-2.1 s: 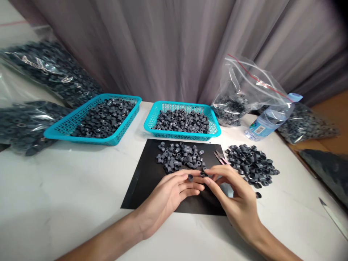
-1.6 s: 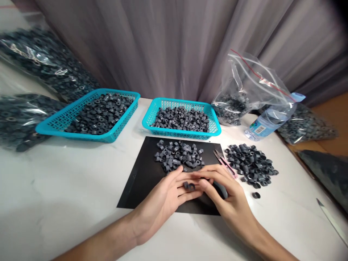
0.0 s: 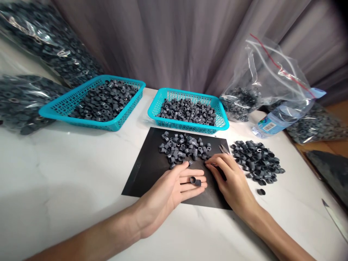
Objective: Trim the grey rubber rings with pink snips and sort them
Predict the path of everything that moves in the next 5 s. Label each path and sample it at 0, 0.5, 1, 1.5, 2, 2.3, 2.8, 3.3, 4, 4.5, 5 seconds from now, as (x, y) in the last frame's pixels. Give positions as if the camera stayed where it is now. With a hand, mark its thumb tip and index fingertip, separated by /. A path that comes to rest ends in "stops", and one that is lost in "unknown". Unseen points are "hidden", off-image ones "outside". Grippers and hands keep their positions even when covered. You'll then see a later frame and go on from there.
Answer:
handful of grey rubber rings: (195, 181) (194, 178) (191, 178) (194, 181) (190, 189) (187, 189) (190, 185) (190, 183) (190, 180) (190, 178) (191, 177)
left hand: (187, 163)/(201, 171) (192, 163)/(203, 171) (191, 164)/(201, 174) (194, 162)/(203, 179) (196, 160)/(209, 190) (195, 161)/(199, 187) (195, 156)/(200, 180) (193, 166)/(201, 175) (195, 163)/(201, 175) (198, 161)/(188, 175) (193, 164)/(191, 165)
right hand: (213, 165)/(206, 165) (210, 174)/(202, 172) (209, 164)/(204, 160) (211, 158)/(208, 159) (199, 184)/(192, 180) (198, 183)/(195, 186) (209, 177)/(206, 174) (207, 181)/(204, 173) (214, 169)/(207, 165) (213, 157)/(207, 156) (211, 162)/(209, 162)

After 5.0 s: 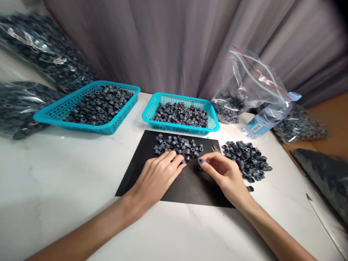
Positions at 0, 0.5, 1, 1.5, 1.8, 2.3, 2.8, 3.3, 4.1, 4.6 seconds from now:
handful of grey rubber rings: (182, 177) (183, 176) (182, 174) (186, 171) (188, 176) (186, 180) (180, 185) (174, 180) (165, 172) (169, 173)
grey rubber ring: (201, 162) (200, 167) (202, 169) (205, 166) hidden hidden hidden hidden hidden hidden
grey rubber ring: hidden hidden hidden hidden hidden hidden hidden (187, 165) (184, 178) (189, 178)
left hand: (186, 165)/(185, 167) (187, 165)/(195, 171) (189, 165)/(197, 166) (191, 167)/(199, 166) (191, 166)/(199, 170) (187, 163)/(195, 174) (194, 167)/(190, 182) (158, 162)/(158, 170) (183, 181)/(176, 187) (190, 183)/(181, 186)
right hand: (202, 162)/(200, 162) (206, 169)/(200, 167) (208, 172)/(201, 169) (214, 172)/(205, 162) (209, 180)/(196, 165) (201, 180)/(196, 174) (199, 168)/(190, 160) (192, 166)/(189, 167) (188, 183)/(186, 178) (194, 174)/(192, 177)

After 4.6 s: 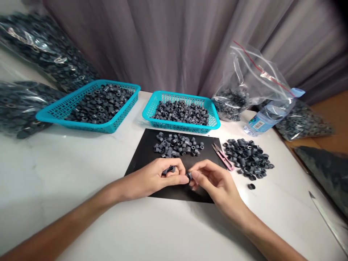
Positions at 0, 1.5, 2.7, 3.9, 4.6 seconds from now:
handful of grey rubber rings: (169, 170) (180, 175) (181, 182) (183, 177) (187, 183)
grey rubber ring: (189, 175) (204, 164) (200, 168) (205, 162) hidden
left hand: (191, 180)/(182, 183) (190, 164)/(195, 176) (191, 166)/(193, 177) (193, 164)/(198, 171) (193, 169)/(196, 175)
right hand: (194, 171)/(193, 175) (207, 171)/(202, 163) (205, 174)/(197, 168) (212, 167)/(208, 164) (202, 178)/(193, 171)

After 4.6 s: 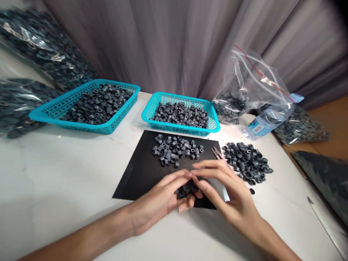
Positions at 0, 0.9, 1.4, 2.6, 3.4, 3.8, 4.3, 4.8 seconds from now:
handful of grey rubber rings: (186, 188) (177, 195) (179, 199) (177, 194) (177, 193) (179, 195) (178, 194) (176, 192)
left hand: (194, 173)/(196, 179) (198, 180)/(177, 201) (200, 178)/(183, 202) (183, 160)/(184, 185) (178, 162)/(187, 182) (185, 166)/(187, 191) (189, 171)/(188, 192) (186, 164)/(183, 192)
right hand: (203, 184)/(193, 176) (186, 175)/(178, 171) (180, 181)/(172, 172) (195, 197)/(173, 191) (191, 194)/(182, 190) (189, 189)/(180, 183) (197, 172)/(189, 168) (186, 194)/(183, 188)

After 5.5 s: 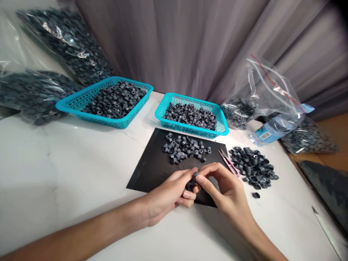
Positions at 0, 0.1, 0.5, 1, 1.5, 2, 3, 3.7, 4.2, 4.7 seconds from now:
handful of grey rubber rings: (190, 185) (190, 185) (190, 182) (194, 178) (194, 178) (192, 175) (194, 175) (189, 176) (187, 179) (185, 175)
left hand: (201, 168)/(200, 179) (200, 170)/(199, 178) (203, 167)/(200, 176) (205, 165)/(200, 177) (203, 165)/(199, 176) (204, 167)/(199, 177) (204, 163)/(201, 173) (199, 160)/(198, 174) (200, 164)/(197, 177) (196, 161)/(198, 176)
right hand: (199, 177)/(200, 180) (199, 178)/(200, 180) (207, 171)/(207, 174) (204, 174)/(204, 176) (207, 170)/(207, 173) (207, 169)/(207, 173) (211, 171)/(211, 172) (208, 178)/(207, 179) (195, 189)/(192, 185) (195, 216)/(192, 216)

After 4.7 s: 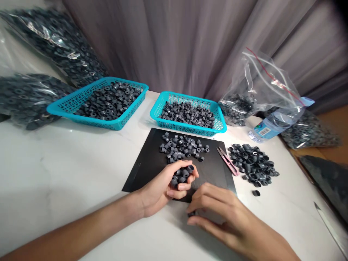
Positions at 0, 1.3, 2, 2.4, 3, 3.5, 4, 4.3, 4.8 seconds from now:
handful of grey rubber rings: (182, 176) (196, 190) (192, 185) (188, 182) (188, 184) (187, 186) (183, 186) (185, 186) (183, 184)
grey rubber ring: hidden (204, 162) (208, 171) (195, 178) (191, 182) (199, 177) hidden hidden hidden
grey rubber ring: hidden hidden hidden hidden hidden (197, 155) (197, 155) (196, 155) (198, 169)
left hand: (193, 162)/(194, 177) (207, 173)/(209, 198) (204, 169)/(206, 189) (200, 166)/(199, 180) (200, 167)/(192, 182) (201, 168)/(196, 185) (197, 169)/(195, 183) (196, 171)/(194, 187) (195, 169)/(197, 179)
right hand: (192, 219)/(189, 219) (208, 164)/(205, 164) (214, 173)/(211, 170) (202, 180)/(199, 178) (200, 184)/(198, 188) (206, 184)/(206, 183) (196, 186)/(191, 175) (203, 169)/(192, 158) (203, 174)/(200, 168)

